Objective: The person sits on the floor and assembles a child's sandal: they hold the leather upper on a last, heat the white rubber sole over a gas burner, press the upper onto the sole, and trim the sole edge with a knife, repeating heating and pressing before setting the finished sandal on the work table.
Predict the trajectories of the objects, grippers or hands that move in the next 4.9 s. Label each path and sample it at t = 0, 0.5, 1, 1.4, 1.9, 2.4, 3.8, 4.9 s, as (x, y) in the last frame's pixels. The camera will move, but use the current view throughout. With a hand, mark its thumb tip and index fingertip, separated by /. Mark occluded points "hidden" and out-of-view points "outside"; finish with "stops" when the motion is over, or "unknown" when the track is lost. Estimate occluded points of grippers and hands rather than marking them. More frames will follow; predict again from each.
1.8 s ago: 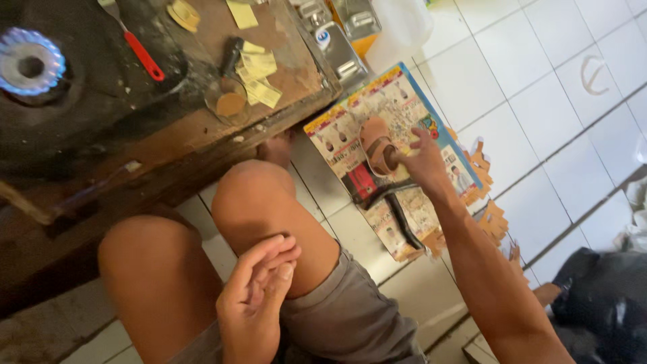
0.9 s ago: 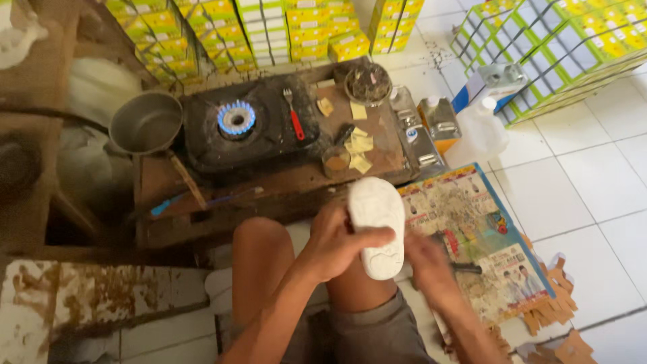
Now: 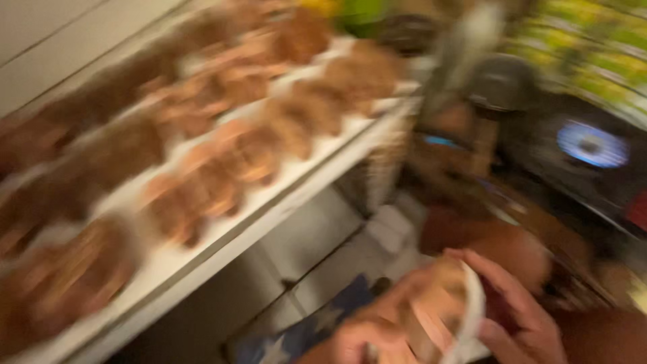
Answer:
tan child's sandal with white sole: (437, 313) (142, 356) (162, 246) (154, 225) hidden hidden hidden hidden
tan leather sandal upper on wooden last: (106, 253) (106, 253) (281, 281) (360, 329) outside outside outside outside
white rubber sole: (394, 226) (394, 226) (394, 226) (394, 226) (394, 226) (394, 226) (390, 227) (641, 98)
left hand: (388, 343)/(425, 265) outside (128, 276)/(64, 250) (138, 229)/(114, 215) unknown
right hand: (484, 316)/(469, 264) (144, 310)/(126, 244) (291, 282)/(296, 244) (423, 268)/(421, 255) outside/(465, 353) outside/(468, 351) outside outside

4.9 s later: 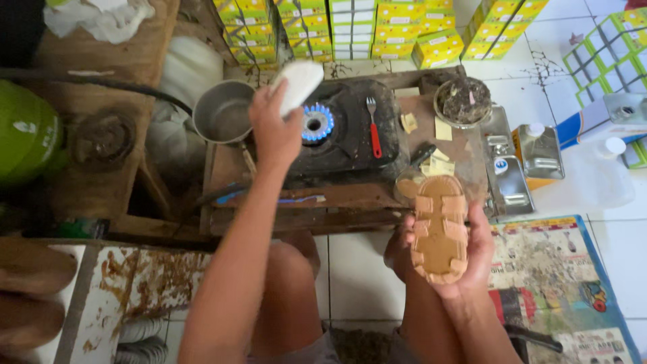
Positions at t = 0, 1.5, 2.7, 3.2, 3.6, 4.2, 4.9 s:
tan leather sandal upper on wooden last: (441, 230) (403, 160) (330, 117) (366, 137) (261, 81) (388, 169) (400, 316)
white rubber sole: (297, 87) (291, 112) (278, 167) (293, 116) (300, 224) (316, 225) (346, 300)
left hand: (302, 99)/(282, 58) (302, 128)/(259, 83) (276, 180)/(272, 150) (294, 123)/(257, 85) (259, 198)/(277, 181) (253, 207)/(292, 179) (308, 292)/(335, 252)
right hand: (480, 204)/(433, 192) (410, 132)/(397, 131) (317, 122)/(325, 105) (352, 123)/(366, 121) (242, 82)/(258, 66) (406, 138)/(370, 138) (389, 345)/(419, 275)

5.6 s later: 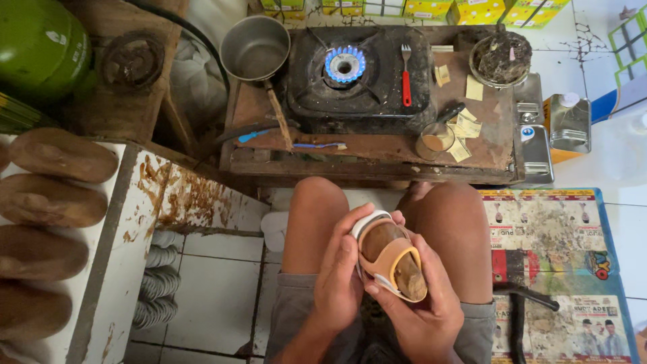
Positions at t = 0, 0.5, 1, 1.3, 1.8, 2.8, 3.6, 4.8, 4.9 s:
tan leather sandal upper on wooden last: (392, 261) (384, 297) (385, 309) (384, 310) (382, 318) (400, 330) (453, 358) outside outside
white rubber sole: (366, 222) (364, 253) (363, 266) (362, 267) (361, 277) (374, 296) (424, 325) outside outside
left hand: (345, 237)/(371, 208) (333, 272)/(365, 241) (333, 289)/(366, 253) (331, 290)/(364, 255) (328, 301)/(363, 266) (340, 318)/(356, 284) outside/(422, 317) outside outside
right hand: (370, 286)/(418, 239) (357, 312)/(413, 272) (361, 327)/(411, 283) (361, 328)/(411, 283) (362, 333)/(416, 293) (382, 361)/(379, 298) outside/(487, 318) outside outside

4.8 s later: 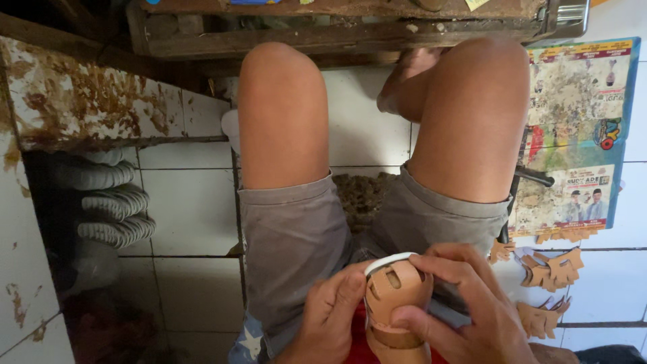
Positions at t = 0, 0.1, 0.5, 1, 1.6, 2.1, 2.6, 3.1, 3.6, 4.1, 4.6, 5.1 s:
tan leather sandal upper on wooden last: (397, 306) (398, 310) (396, 295) (377, 89) (417, 51) (407, 113) (389, 210) (395, 237) (395, 246) (396, 243) (396, 246) (435, 272)
white rubber sole: (389, 261) (390, 265) (395, 257) (415, 120) (414, 80) (397, 138) (423, 196) (429, 217) (430, 224) (424, 210) (425, 198) (436, 207)
left hand: (356, 276)/(385, 270) (358, 281)/(386, 275) (384, 307)/(380, 251) (421, 141)/(394, 48) (443, 97)/(434, 11) (419, 144)/(416, 81) (364, 176)/(383, 124) (383, 222)/(399, 168) (390, 247)/(404, 182) (398, 252)/(403, 182) (447, 272)/(425, 174) (490, 293)/(455, 224)
right hand: (403, 317)/(423, 262) (403, 320)/(423, 266) (420, 330)/(395, 236) (389, 211)/(434, 143) (453, 101)/(462, 51) (441, 148)/(415, 153) (397, 287)/(402, 194) (434, 228)/(434, 182) (441, 223)/(438, 192) (435, 230)/(432, 187) (456, 240)/(459, 197) (500, 184)/(519, 157)

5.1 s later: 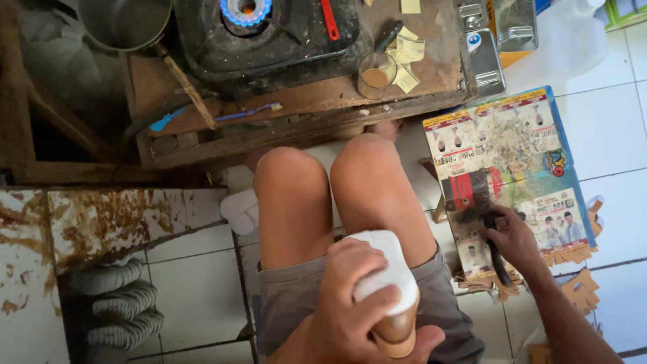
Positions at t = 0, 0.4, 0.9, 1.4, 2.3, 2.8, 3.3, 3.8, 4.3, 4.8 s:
tan leather sandal upper on wooden last: (392, 326) (358, 265) (358, 263) (359, 261) (354, 251) (409, 330) (376, 278) (371, 280) stops
white rubber sole: (384, 271) (382, 253) (383, 252) (383, 253) (379, 239) (436, 312) (386, 254) (398, 262) (399, 264) (398, 258)
dark metal cobbler's hammer: (489, 222) (474, 227) (467, 236) (471, 274) (489, 295) (501, 273) (462, 207) (463, 207) (467, 227) (488, 273)
left hand: (447, 336)/(390, 285) (341, 254)/(355, 214) (345, 247)/(362, 217) (330, 239)/(352, 210) (303, 218)/(331, 198) (391, 329)/(415, 299) (390, 300)/(376, 267) (375, 282)/(378, 260) (366, 269)/(372, 247) (364, 255)/(371, 241)
right hand: (474, 225)/(484, 198) (451, 222)/(420, 215) (425, 261)/(404, 247) (428, 290)/(404, 272) (454, 311)/(424, 282) (487, 276)/(438, 265) (440, 239)/(407, 236) (444, 236)/(410, 234) (439, 252)/(408, 247) (437, 279)/(419, 262)

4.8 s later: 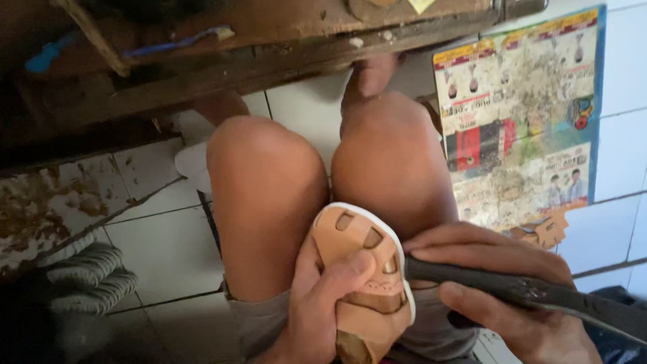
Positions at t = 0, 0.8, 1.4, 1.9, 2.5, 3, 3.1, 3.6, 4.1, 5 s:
tan leather sandal upper on wooden last: (362, 281) (364, 281) (349, 273) (348, 273) (354, 270) (359, 270) (358, 275) (366, 267) (376, 278) (368, 339)
white rubber sole: (400, 259) (400, 258) (389, 238) (387, 235) (390, 239) (392, 239) (393, 242) (381, 234) (379, 247) (358, 256)
dark metal cobbler's hammer: (521, 290) (512, 311) (504, 334) (512, 310) (514, 271) (523, 246) (526, 248) (537, 231) (546, 198) (583, 220)
left hand: (356, 258)/(364, 229) (347, 242)/(369, 225) (350, 249)/(356, 227) (351, 251)/(354, 223) (361, 260)/(359, 225) (372, 276)/(366, 234) (374, 280)/(368, 240) (393, 295)/(380, 252) (401, 300)/(377, 253) (346, 340)/(307, 213)
right hand: (452, 293)/(426, 261) (461, 327)/(430, 294) (431, 321)/(416, 284) (434, 309)/(413, 275) (449, 279)/(417, 253) (461, 273)/(421, 248) (462, 275)/(423, 250) (476, 272)/(433, 254) (471, 264)/(423, 251) (528, 257)/(458, 233)

